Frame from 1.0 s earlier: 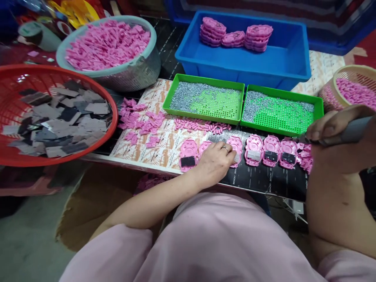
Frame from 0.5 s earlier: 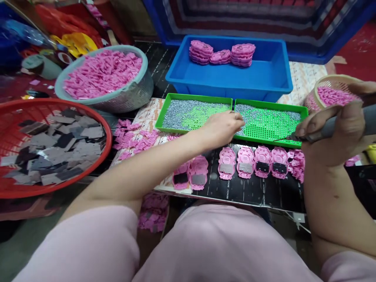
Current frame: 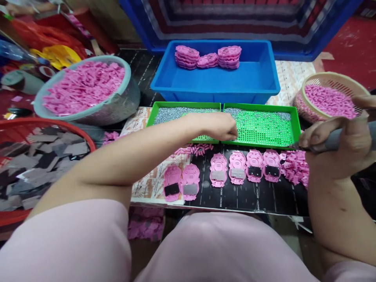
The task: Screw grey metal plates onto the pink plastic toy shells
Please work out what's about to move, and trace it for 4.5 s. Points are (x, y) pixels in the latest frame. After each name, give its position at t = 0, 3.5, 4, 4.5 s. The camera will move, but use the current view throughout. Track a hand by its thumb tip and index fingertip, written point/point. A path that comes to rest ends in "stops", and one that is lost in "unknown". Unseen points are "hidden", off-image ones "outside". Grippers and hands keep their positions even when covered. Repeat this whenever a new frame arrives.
grey electric screwdriver: (341, 139) hidden (253, 179) (248, 178)
left hand: (236, 134)/(235, 138) (225, 180)/(224, 172) (226, 178)/(223, 174) (227, 177)/(223, 175)

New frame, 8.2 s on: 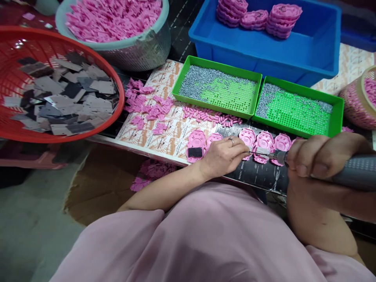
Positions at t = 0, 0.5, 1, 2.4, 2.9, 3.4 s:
grey electric screwdriver: hidden hidden (338, 173) hidden hidden (351, 186)
left hand: (248, 152)/(249, 153) (248, 154)/(251, 156) (246, 157)/(246, 156) (250, 162)/(252, 160) stops

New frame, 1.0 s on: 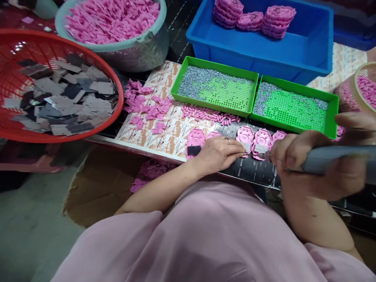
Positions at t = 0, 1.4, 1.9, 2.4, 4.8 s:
grey electric screwdriver: (329, 160) hidden hidden (341, 172) (319, 149)

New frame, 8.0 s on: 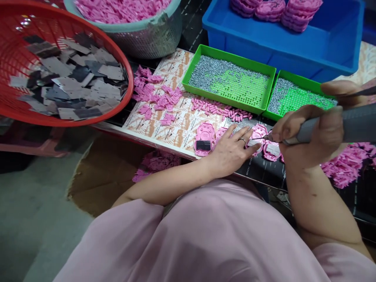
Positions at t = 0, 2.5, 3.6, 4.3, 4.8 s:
grey electric screwdriver: (332, 128) outside (298, 132) (292, 132) (290, 128)
pink toy shell with grey plate: (222, 136) (232, 138) (238, 138) stops
left hand: (251, 152)/(258, 145) (233, 146)/(234, 142) (235, 147)/(233, 145) (234, 147)/(233, 147) (232, 148)/(233, 149)
right hand: (328, 111)/(327, 91) outside (333, 120)/(310, 116) (311, 120)/(303, 97) (286, 118)/(266, 137)

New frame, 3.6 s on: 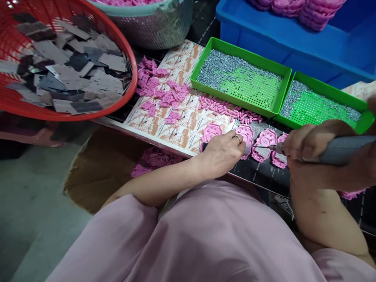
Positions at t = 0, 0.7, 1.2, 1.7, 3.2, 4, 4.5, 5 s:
grey electric screwdriver: (335, 150) (327, 149) (325, 144) outside hidden (325, 164) (319, 162) outside
right hand: outside/(355, 134) (355, 139)/(349, 111) (324, 134)/(290, 150) outside unknown

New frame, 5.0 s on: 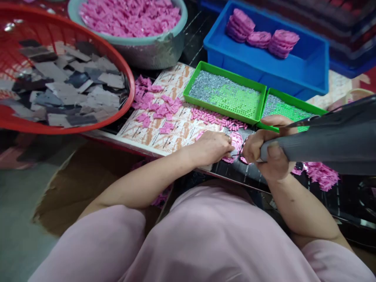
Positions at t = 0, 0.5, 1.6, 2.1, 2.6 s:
grey electric screwdriver: (342, 118) outside outside outside (340, 151)
left hand: (229, 154)/(227, 154) (236, 158)/(237, 154) (280, 122)/(274, 122) (278, 120)/(270, 119) (240, 153)/(233, 151)

